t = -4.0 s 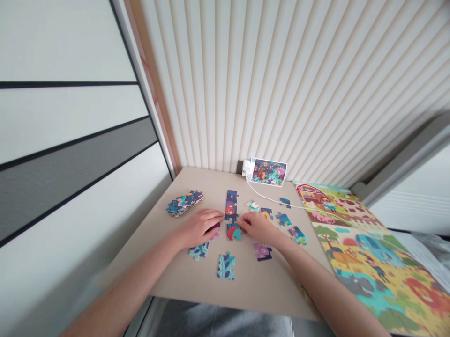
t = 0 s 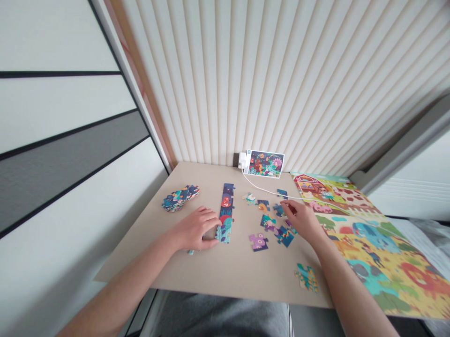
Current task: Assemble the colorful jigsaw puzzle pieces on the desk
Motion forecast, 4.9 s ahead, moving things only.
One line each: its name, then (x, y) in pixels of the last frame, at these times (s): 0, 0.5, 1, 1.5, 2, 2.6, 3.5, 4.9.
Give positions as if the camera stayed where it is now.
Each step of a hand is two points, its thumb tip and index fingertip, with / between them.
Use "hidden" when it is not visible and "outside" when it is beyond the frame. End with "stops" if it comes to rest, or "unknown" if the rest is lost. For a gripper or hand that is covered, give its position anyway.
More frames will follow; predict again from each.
left hand: (217, 240)/(221, 228) (220, 245)/(222, 229) (220, 245)/(226, 229) (219, 242)/(226, 231) (218, 242)/(226, 232) (219, 242)/(227, 231) (218, 230)/(227, 216) (218, 231)/(228, 214)
right hand: (284, 207)/(281, 206) (284, 207)/(280, 207) (283, 207)/(280, 208) (283, 207)/(281, 208) (283, 208)/(280, 209) (282, 207)/(279, 208) (284, 207)/(281, 208) (287, 201)/(282, 195)

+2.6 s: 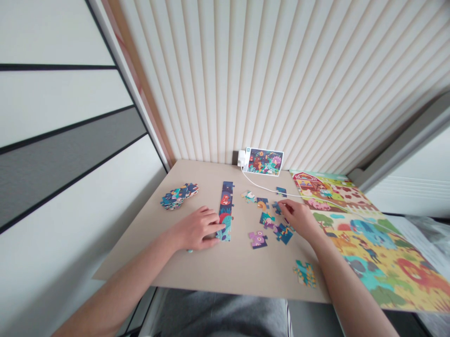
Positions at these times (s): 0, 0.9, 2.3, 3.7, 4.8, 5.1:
left hand: (219, 240)/(226, 229) (217, 228)/(226, 214) stops
right hand: (281, 205)/(279, 206) (283, 205)/(280, 206) (286, 199)/(281, 193) (289, 196)/(283, 189) (296, 211)/(292, 206) (312, 263)/(304, 253)

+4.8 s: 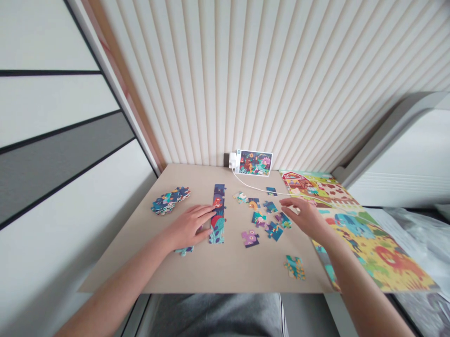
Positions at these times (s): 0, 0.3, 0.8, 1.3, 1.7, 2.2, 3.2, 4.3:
navy and turquoise puzzle piece: hidden hidden hidden hidden hidden hidden (176, 195) (190, 202)
yellow and green puzzle piece: (294, 267) (294, 267) (294, 257) stops
left hand: (211, 230)/(220, 213) (210, 231)/(219, 213) (210, 230)/(219, 214) (211, 230)/(218, 214) (209, 227)/(218, 213) (194, 209)/(199, 206) (177, 200)/(172, 189) (195, 213)/(189, 194)
right hand: (285, 209)/(281, 205) (300, 257)/(294, 249) (301, 267)/(292, 255) (298, 241)/(289, 234) (281, 202)/(275, 200) (283, 206)/(278, 205) stops

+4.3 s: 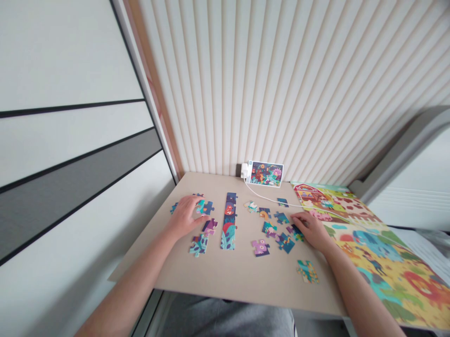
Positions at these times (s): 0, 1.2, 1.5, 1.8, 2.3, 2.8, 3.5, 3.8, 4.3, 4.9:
navy and turquoise puzzle piece: (205, 207) (212, 212) (212, 213) (210, 214) (211, 213) (208, 208) stops
left hand: (209, 218)/(204, 200) (211, 220)/(211, 202) (213, 221)/(211, 205) (213, 222)/(209, 206) (213, 222)/(212, 204) (211, 215)/(208, 200) (209, 214)/(207, 203) (208, 214)/(207, 203) (209, 220)/(211, 215) (210, 236)/(210, 225)

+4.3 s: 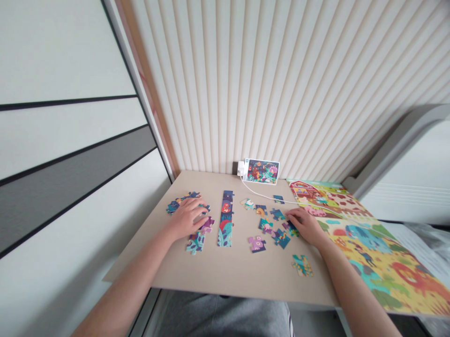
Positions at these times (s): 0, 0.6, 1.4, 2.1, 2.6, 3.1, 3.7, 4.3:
purple and magenta puzzle piece: (207, 226) (206, 225) (209, 223) (207, 213) (242, 223) (197, 225) stops
left hand: (206, 218)/(208, 213) (207, 234)/(207, 222) (208, 231)/(207, 218) (205, 214)/(205, 210) (237, 220)/(236, 219) (190, 225)/(190, 221) stops
right hand: (289, 216)/(286, 216) (290, 216)/(286, 216) (289, 216)/(284, 215) (274, 229)/(270, 224) (277, 222)/(273, 223) (300, 215)/(298, 216) (291, 225)/(288, 220) (286, 215)/(281, 209)

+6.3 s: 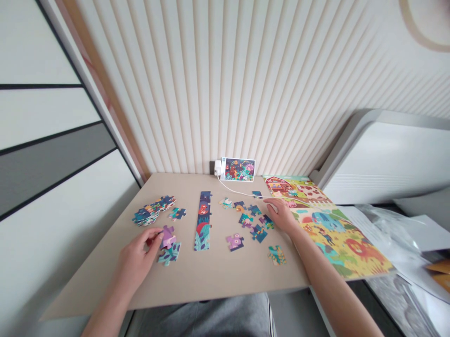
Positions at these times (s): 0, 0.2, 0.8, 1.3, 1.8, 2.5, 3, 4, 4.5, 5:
right hand: (269, 205)/(263, 202) (270, 206)/(264, 204) (269, 208)/(263, 207) (269, 209)/(263, 207) (269, 209)/(263, 207) (269, 209)/(263, 207) (268, 210)/(263, 208) (267, 228)/(263, 215) stops

